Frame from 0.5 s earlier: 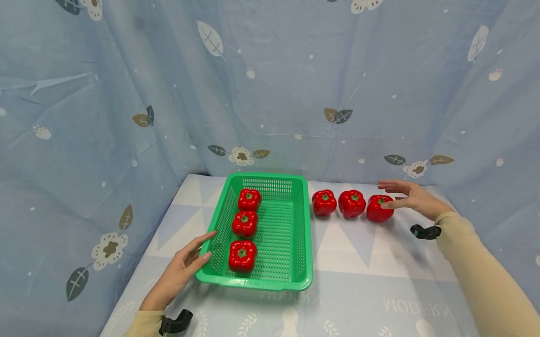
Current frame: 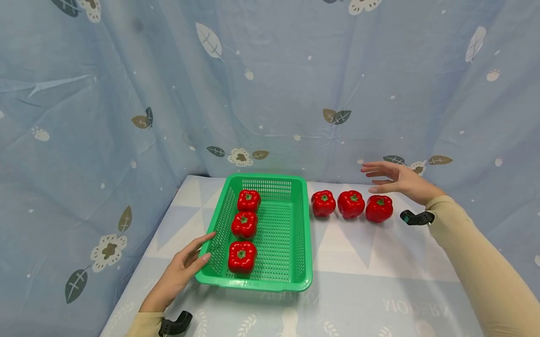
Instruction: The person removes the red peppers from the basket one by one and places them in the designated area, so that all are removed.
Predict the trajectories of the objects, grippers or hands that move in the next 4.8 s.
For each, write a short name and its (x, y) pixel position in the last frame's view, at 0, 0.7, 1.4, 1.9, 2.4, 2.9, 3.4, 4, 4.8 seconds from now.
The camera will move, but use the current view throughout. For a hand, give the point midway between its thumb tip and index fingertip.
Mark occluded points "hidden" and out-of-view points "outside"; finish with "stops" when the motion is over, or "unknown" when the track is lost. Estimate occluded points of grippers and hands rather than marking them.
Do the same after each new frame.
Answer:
right hand: (363, 177) (317, 167) (274, 173) (257, 181) (250, 187) (246, 191) (244, 196) (243, 198) (246, 190)

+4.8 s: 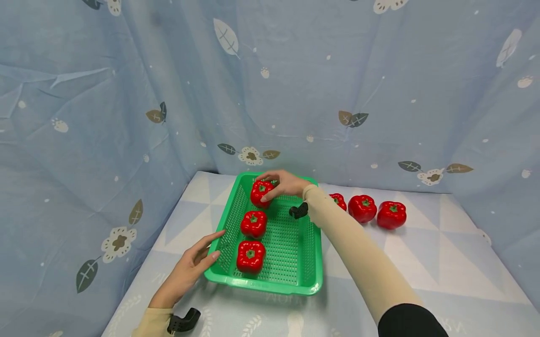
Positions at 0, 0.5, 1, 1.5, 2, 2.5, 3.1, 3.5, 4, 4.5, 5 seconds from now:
red bell pepper: (262, 194) (272, 185) (290, 175) (317, 180) (342, 192) (347, 211) (341, 226) (337, 232) stops
right hand: (256, 190) (265, 179) (283, 169) (311, 174) (337, 184) (341, 205) (336, 221) (331, 228) stops

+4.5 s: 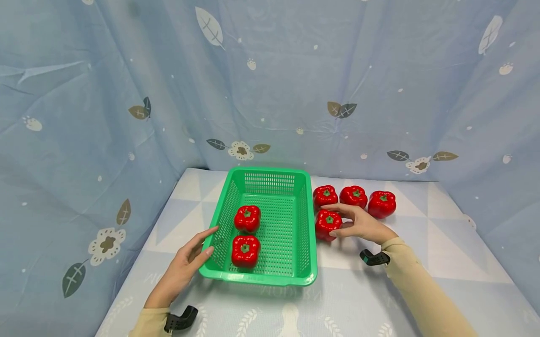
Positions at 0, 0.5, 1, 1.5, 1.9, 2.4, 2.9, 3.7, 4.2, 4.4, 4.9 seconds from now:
right hand: (325, 221) (325, 220) (332, 214) (330, 202) (320, 193) (298, 186) (273, 187) (248, 205) (241, 214) (239, 216) (236, 219)

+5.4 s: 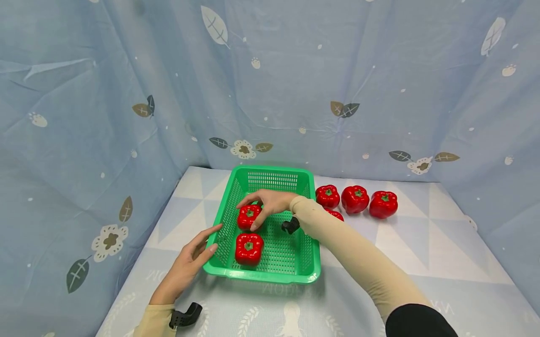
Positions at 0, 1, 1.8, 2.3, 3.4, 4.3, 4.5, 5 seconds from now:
red bell pepper: (250, 217) (256, 211) (287, 187) (312, 185) (370, 201) (365, 223) (364, 226) (362, 227)
right hand: (240, 218) (246, 213) (277, 187) (303, 184) (362, 198) (359, 221) stops

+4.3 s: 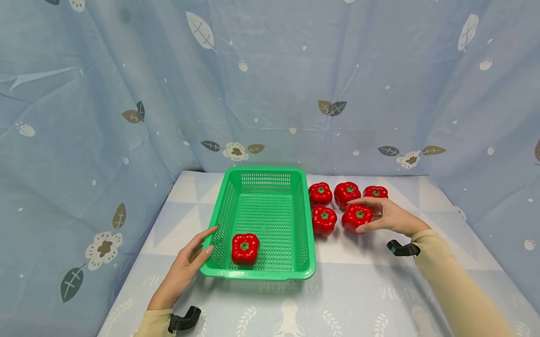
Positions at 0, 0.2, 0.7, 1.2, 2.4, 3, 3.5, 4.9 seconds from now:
right hand: (351, 216) (350, 219) (348, 219) (347, 219) (351, 217) (358, 209) (351, 199) (277, 205)

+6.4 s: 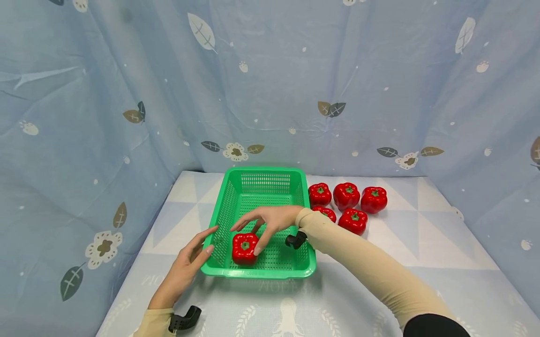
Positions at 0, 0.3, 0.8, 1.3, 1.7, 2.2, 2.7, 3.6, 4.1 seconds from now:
red bell pepper: (245, 248) (245, 248) (245, 249) (243, 250) (245, 242) (253, 230) (269, 218) (343, 197) (367, 200)
right hand: (239, 242) (237, 244) (237, 248) (235, 249) (236, 242) (244, 231) (260, 217) (337, 194) (362, 195)

